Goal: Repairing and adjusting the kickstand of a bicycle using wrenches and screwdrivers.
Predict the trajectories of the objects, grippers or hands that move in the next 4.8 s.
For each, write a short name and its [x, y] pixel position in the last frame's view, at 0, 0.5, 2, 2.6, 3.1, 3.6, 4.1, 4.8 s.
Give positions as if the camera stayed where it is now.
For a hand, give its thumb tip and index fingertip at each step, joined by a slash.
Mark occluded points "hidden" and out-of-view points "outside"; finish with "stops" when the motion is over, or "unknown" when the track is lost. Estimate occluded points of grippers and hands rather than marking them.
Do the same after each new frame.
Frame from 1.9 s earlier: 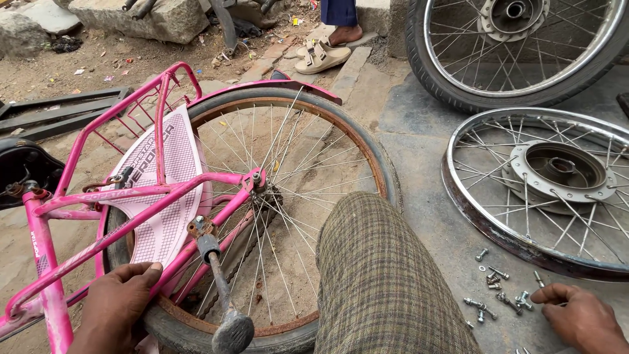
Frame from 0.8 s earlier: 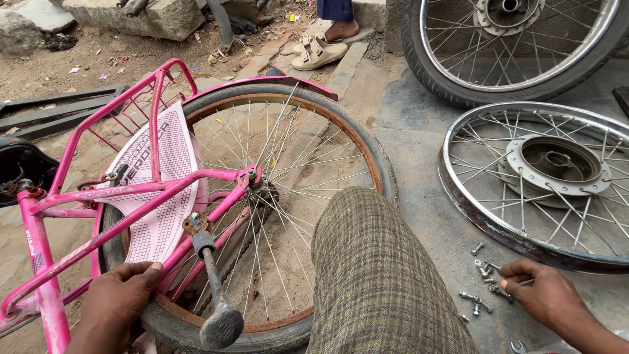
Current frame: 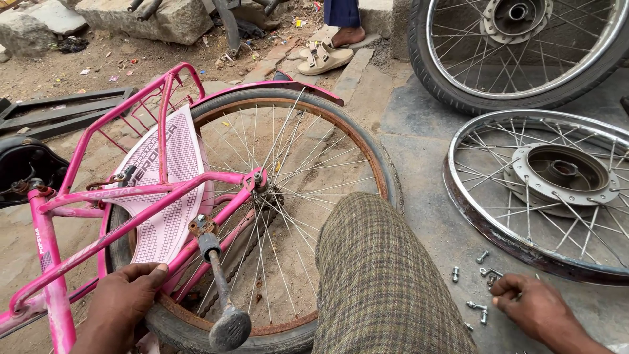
small steel bolt: hidden hidden hidden [218, 170] [200, 179] [199, 176] [198, 173] hidden
left hand: [165, 268]/[164, 273] [165, 267]/[164, 273] [144, 238]/[140, 240] [190, 160]/[215, 171] [176, 177]/[181, 174] [185, 170]/[193, 195] [202, 191]/[190, 203] [73, 187]/[95, 198]
right hand: [494, 306]/[499, 300] [486, 299]/[491, 295] [485, 276]/[495, 281] [210, 185]/[206, 151] [183, 186]/[182, 175] [188, 186]/[191, 181] [192, 177]/[192, 171] [97, 206]/[94, 201]

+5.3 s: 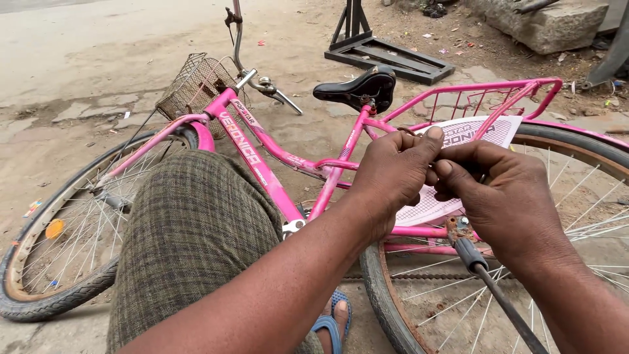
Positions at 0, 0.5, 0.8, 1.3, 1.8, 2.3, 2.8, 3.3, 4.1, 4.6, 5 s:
bicycle kickstand: [501, 300] [501, 300] [501, 300] [501, 300] [482, 276] [488, 280] [494, 281] [489, 284] [485, 280] [482, 277] [479, 278]
small steel bolt: hidden [452, 181] [507, 185] [535, 223] [440, 203] hidden hidden hidden hidden hidden hidden
left hand: [439, 137]/[434, 155] [449, 175]/[444, 176] [401, 176]/[405, 180] [409, 181]/[409, 183] [425, 202]/[426, 204] [417, 200]/[427, 197] [417, 200]/[423, 191] [426, 207]/[433, 209] [429, 189]/[441, 189] [432, 186]/[443, 185] [433, 189]/[436, 190]
right hand: [443, 165]/[436, 164] [460, 182]/[453, 180] [520, 189]/[512, 188] [548, 220]/[540, 219] [445, 198]/[447, 201] [441, 212]/[454, 197] [440, 208]/[449, 205] [437, 211]/[446, 208] [429, 194]/[432, 192] [429, 194]/[430, 187] [434, 188]/[438, 187]

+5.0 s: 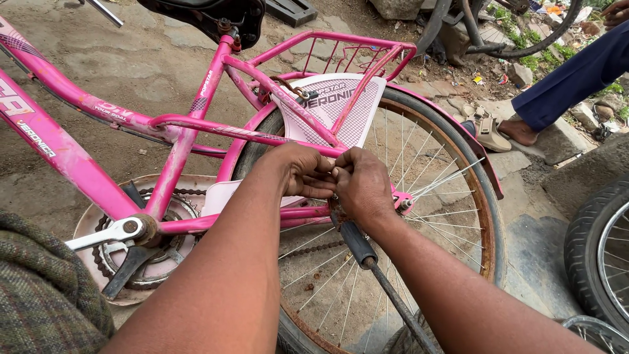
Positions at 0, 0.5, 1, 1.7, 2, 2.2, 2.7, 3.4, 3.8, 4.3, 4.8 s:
left hand: [331, 169]/[333, 169] [321, 175]/[324, 174] [333, 196]/[329, 194] [328, 195]/[332, 198] [322, 188]/[330, 189] [326, 195]/[330, 196] [330, 196]/[337, 192] [330, 199]/[337, 193] [329, 202]/[337, 194] [331, 201]/[339, 194] [334, 201]/[339, 194]
right hand: [336, 171]/[339, 170] [336, 191]/[340, 184] [334, 196]/[339, 188] [334, 199]/[339, 193] [343, 194]/[342, 190] [343, 195]/[342, 192] [336, 200]/[345, 195] [334, 198]/[344, 193] [329, 198]/[345, 198] [330, 197]/[349, 197] [329, 198]/[350, 202]

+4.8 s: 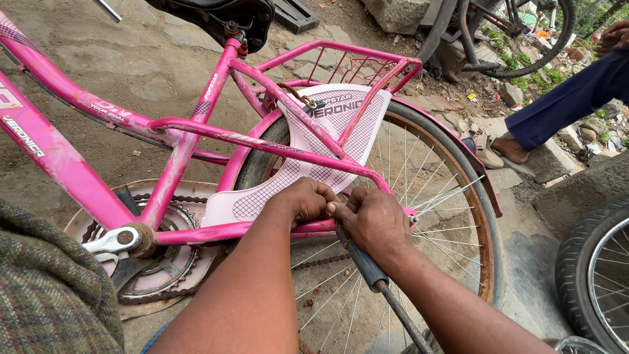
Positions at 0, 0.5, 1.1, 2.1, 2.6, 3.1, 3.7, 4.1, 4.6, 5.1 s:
bicycle kickstand: [395, 306] [395, 307] [397, 304] [403, 305] [402, 308] [399, 308] [401, 306] stops
right hand: [332, 213]/[352, 218] [339, 206]/[355, 209] [339, 204]/[354, 212] [343, 213]/[353, 210] [345, 206]/[357, 203] [339, 202]/[356, 212] [339, 210]/[361, 212] [345, 214]/[355, 205] [342, 199]/[355, 206] [345, 203]/[361, 207]

